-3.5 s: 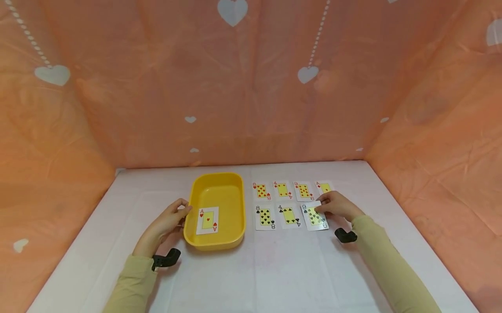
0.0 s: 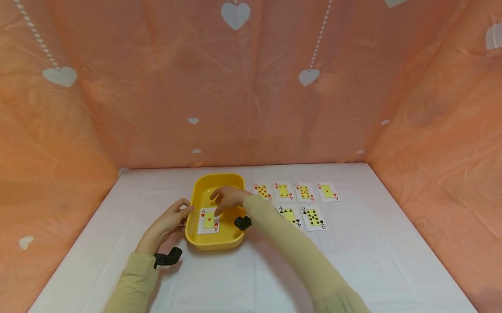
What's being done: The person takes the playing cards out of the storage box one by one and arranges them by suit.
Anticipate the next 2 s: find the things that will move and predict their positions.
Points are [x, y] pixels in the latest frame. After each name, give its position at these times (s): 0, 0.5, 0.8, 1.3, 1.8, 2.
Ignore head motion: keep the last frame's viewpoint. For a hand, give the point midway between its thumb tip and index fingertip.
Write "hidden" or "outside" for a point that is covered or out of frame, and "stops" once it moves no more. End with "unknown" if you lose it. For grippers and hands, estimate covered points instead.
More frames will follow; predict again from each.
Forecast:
ace of hearts playing card: [209, 220] [209, 220] [209, 220] [210, 217] [209, 208] [211, 199]
right hand: [209, 208] [208, 214] [208, 218] [209, 211] [207, 201] [208, 193]

